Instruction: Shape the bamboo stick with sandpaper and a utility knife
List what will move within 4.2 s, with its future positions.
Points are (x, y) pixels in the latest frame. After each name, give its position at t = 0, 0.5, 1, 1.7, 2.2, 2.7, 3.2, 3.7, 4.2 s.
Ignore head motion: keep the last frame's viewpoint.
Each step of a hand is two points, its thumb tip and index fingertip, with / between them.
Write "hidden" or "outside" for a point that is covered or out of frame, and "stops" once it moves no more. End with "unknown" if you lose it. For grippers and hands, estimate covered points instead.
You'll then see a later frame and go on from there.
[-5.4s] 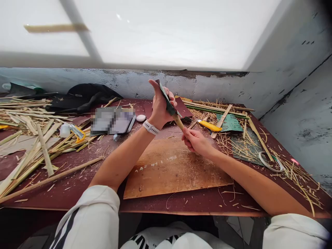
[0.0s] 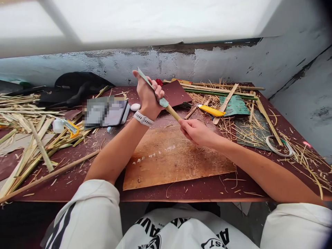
flat bamboo stick: (173, 112) (165, 109) (170, 108) (173, 110) (170, 106) (169, 111) (169, 113) (173, 115) (164, 110)
folded green-backed sandpaper: (153, 89) (138, 80) (151, 86) (150, 84) (146, 76) (149, 83) (153, 89) (160, 90) (136, 76)
left hand: (127, 65)/(147, 81) (128, 60)/(144, 77) (130, 63)/(144, 78) (142, 62)/(141, 72) (141, 58)/(144, 71) (136, 56)/(151, 73) (141, 71)/(150, 82) (147, 67)/(157, 80) (131, 64)/(132, 67)
right hand: (177, 121)/(187, 134) (178, 124)/(190, 137) (180, 123)/(189, 134) (181, 125)/(188, 136) (181, 125)/(188, 138) (177, 127)/(185, 141) (177, 129)/(182, 142) (177, 127)/(182, 140) (177, 128)/(185, 141)

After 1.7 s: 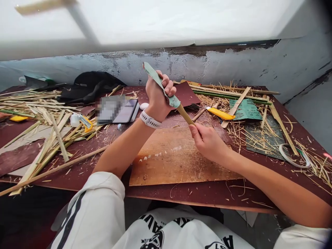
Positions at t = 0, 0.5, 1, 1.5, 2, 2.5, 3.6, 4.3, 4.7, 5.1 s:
flat bamboo stick: (182, 111) (179, 107) (178, 112) (177, 114) (181, 115) (173, 110) (170, 107) (173, 109) (183, 116) (183, 109)
folded green-backed sandpaper: (161, 84) (158, 77) (160, 84) (162, 89) (170, 91) (148, 76) (146, 78) (152, 82) (172, 96) (179, 97)
left hand: (154, 63)/(153, 73) (154, 60)/(157, 72) (149, 58)/(163, 74) (152, 73)/(160, 83) (159, 69)/(168, 81) (144, 65)/(145, 68) (129, 55)/(144, 72) (136, 60)/(151, 76) (156, 76)/(170, 88) (160, 70)/(173, 88)
right hand: (189, 127)/(195, 138) (189, 127)/(195, 140) (185, 128)/(192, 142) (184, 130)/(189, 143) (185, 128)/(189, 141) (185, 129)/(192, 143) (187, 126)/(198, 141) (187, 125)/(196, 143) (191, 122)/(194, 141) (188, 122)/(197, 139)

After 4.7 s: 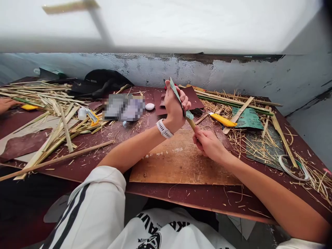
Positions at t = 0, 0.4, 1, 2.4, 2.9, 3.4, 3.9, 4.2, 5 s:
flat bamboo stick: (188, 119) (189, 112) (179, 111) (185, 115) (182, 113) (188, 118) (187, 114) (187, 114) (182, 109)
folded green-backed sandpaper: (179, 99) (186, 100) (162, 83) (171, 90) (160, 84) (172, 94) (170, 89) (171, 89) (155, 78)
left hand: (167, 80)/(179, 92) (171, 75)/(182, 92) (154, 59)/(164, 79) (148, 59)/(167, 83) (147, 56)/(162, 81) (151, 69)/(171, 82) (149, 65)/(166, 81) (146, 66)/(164, 79) (150, 69)/(156, 76)
right hand: (195, 126)/(196, 144) (193, 125)/(199, 142) (191, 127)/(200, 146) (191, 127)/(201, 143) (192, 130)/(203, 144) (193, 128)/(202, 143) (196, 127)/(206, 142) (197, 127)/(207, 142) (194, 128)/(205, 139)

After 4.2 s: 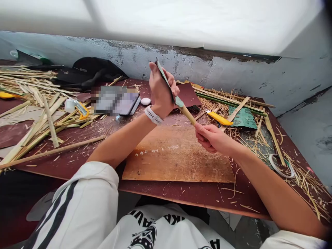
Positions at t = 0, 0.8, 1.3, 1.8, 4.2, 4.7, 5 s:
flat bamboo stick: (185, 111) (180, 105) (184, 110) (180, 112) (185, 114) (182, 112) (177, 110)
folded green-backed sandpaper: (169, 84) (152, 70) (165, 82) (165, 82) (175, 90) (170, 86) (161, 78)
left hand: (143, 57)/(161, 73) (146, 60)/(153, 68) (148, 62)/(157, 72) (152, 58)/(162, 73) (160, 64)/(170, 80) (156, 54)/(165, 73) (152, 49)/(160, 72)
right hand: (194, 125)/(204, 140) (191, 125)/(202, 137) (192, 127)/(198, 137) (188, 127)/(190, 135) (189, 125)/(193, 137) (188, 127)/(193, 139) (188, 127)/(193, 140)

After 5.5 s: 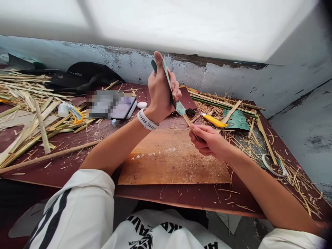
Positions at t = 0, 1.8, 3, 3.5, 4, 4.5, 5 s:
flat bamboo stick: (184, 116) (181, 116) (171, 114) (178, 115) (183, 115) (185, 115) (182, 115)
folded green-backed sandpaper: (171, 88) hidden (150, 80) (167, 88) (180, 100) (185, 104) (180, 101)
right hand: (189, 126)/(196, 140) (185, 128)/(191, 141) (183, 131)/(190, 145) (184, 130)/(189, 144) (185, 126)/(190, 140) (187, 126)/(194, 140) (187, 127)/(193, 141)

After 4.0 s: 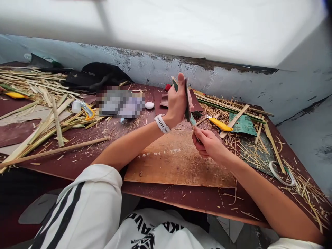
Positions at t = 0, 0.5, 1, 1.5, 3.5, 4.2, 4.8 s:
folded green-backed sandpaper: (188, 102) (194, 106) (188, 102) (183, 96) (175, 91) (182, 96) (190, 100)
left hand: (180, 68)/(186, 89) (192, 75)/(193, 97) (184, 70)/(187, 92) (174, 63)/(177, 84) (162, 58)/(169, 78) (174, 65)/(177, 85) (184, 68)/(186, 88)

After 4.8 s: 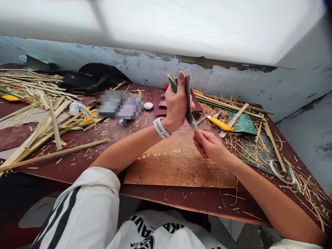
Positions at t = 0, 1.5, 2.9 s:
folded green-backed sandpaper: (189, 101) (180, 98) (179, 89)
left hand: (182, 69)/(185, 89) (168, 73)/(174, 89) (180, 71)/(189, 85)

